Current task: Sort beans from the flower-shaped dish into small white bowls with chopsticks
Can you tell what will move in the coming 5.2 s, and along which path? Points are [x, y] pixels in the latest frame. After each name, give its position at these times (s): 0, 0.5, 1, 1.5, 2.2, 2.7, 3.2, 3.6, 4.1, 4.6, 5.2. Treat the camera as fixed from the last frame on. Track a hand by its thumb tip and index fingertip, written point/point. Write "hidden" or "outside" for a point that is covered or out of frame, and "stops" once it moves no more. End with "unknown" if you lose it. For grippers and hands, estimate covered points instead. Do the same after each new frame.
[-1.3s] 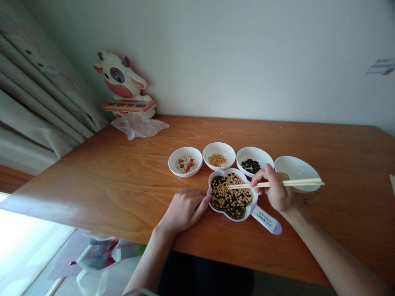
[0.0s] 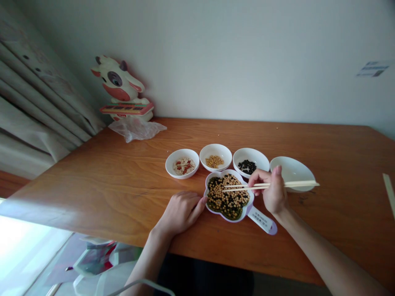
pair of wooden chopsticks: [272, 186] [271, 185] [267, 185] [267, 185] [270, 180] [267, 188] [266, 186] [278, 186] [266, 193] [268, 202] [267, 223]
right hand: [278, 166]/[251, 189] [274, 165]/[251, 189] [244, 175]/[245, 188] [250, 170]/[244, 188] [262, 162]/[250, 184] [261, 170]/[247, 193] [259, 168]/[245, 190] [282, 166]/[254, 184] [258, 179]/[245, 184] [256, 189]/[244, 193] [252, 224]/[241, 214]

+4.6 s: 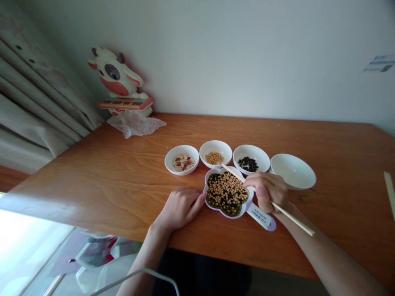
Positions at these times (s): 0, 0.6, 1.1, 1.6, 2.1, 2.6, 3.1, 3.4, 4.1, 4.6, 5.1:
pair of wooden chopsticks: [268, 199] [266, 219] [260, 212] [262, 212] [263, 212] [262, 206] stops
right hand: [256, 186]/[244, 190] [252, 221]/[240, 210] [240, 205]/[236, 203] [243, 203]/[237, 203] [245, 205]/[236, 204] [243, 196]/[238, 200] stops

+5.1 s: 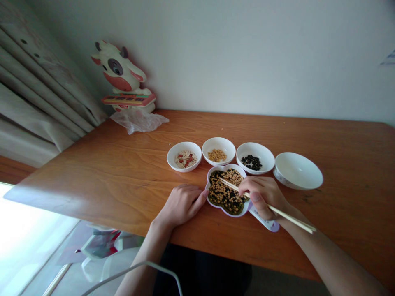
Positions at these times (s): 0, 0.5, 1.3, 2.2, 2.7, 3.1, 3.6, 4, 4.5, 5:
pair of wooden chopsticks: [267, 205] [274, 186] [266, 197] [264, 194] [266, 196] [277, 208] [269, 206] [265, 204] [265, 209] [267, 209]
right hand: [248, 193]/[241, 198] [259, 166]/[243, 182] [251, 178]/[240, 194] [249, 176]/[241, 193] [251, 178]/[241, 194] [260, 188]/[244, 200] [259, 191]/[241, 201] [248, 189]/[239, 201] [247, 192]/[239, 203] [253, 196]/[240, 201]

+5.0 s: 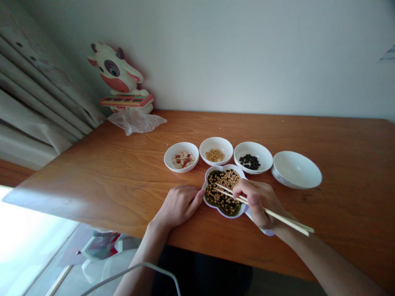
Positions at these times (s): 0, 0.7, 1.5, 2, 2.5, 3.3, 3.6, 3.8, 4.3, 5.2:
pair of wooden chopsticks: [264, 210] [263, 211] [269, 217] [266, 210] [262, 216] [261, 221] [261, 224] [262, 231] [264, 243] [273, 173]
right hand: [248, 196]/[237, 202] [241, 194]/[237, 204] [251, 203]/[238, 206] [250, 195]/[237, 203] [245, 204]/[235, 206] [241, 214]/[234, 211] [238, 214]/[234, 214] [240, 223]/[236, 219] [242, 243]/[237, 226] [258, 155]/[248, 176]

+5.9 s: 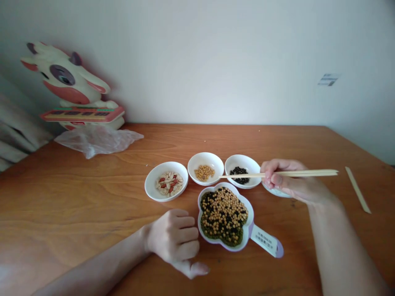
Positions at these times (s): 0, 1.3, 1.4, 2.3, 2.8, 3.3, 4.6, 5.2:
pair of wooden chopsticks: [279, 174] [260, 182] [254, 185] [283, 194] [278, 190] [266, 187] [268, 181] [271, 185]
left hand: [208, 268]/[187, 254] [208, 244]/[191, 240] [209, 244]/[191, 238] [210, 243]/[205, 190] [209, 244]/[204, 193] [207, 244]/[202, 193] [208, 245]/[206, 203] [209, 246]/[206, 204]
right hand: [269, 178]/[269, 181] [257, 165]/[241, 189] [247, 169]/[235, 191] [264, 176]/[248, 194] [260, 177]/[247, 196] [246, 177]/[241, 192] [265, 161]/[252, 190] [271, 166]/[251, 195]

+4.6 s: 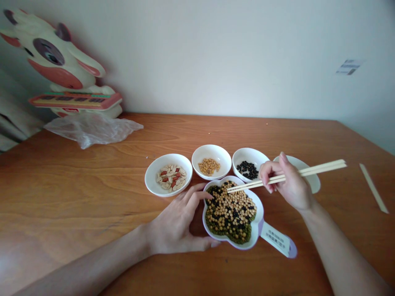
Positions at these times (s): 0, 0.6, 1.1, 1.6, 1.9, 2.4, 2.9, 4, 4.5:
pair of wooden chopsticks: [286, 177] [290, 181] [289, 181] [301, 183] [303, 185] [294, 183] [285, 187] stops
right hand: [284, 154]/[265, 185] [292, 159]/[264, 191] [290, 161]/[264, 191] [315, 160]/[269, 187] [321, 162]/[268, 181] [303, 159]/[265, 191] [286, 166]/[256, 195] [288, 167]/[258, 197] [286, 169]/[254, 198]

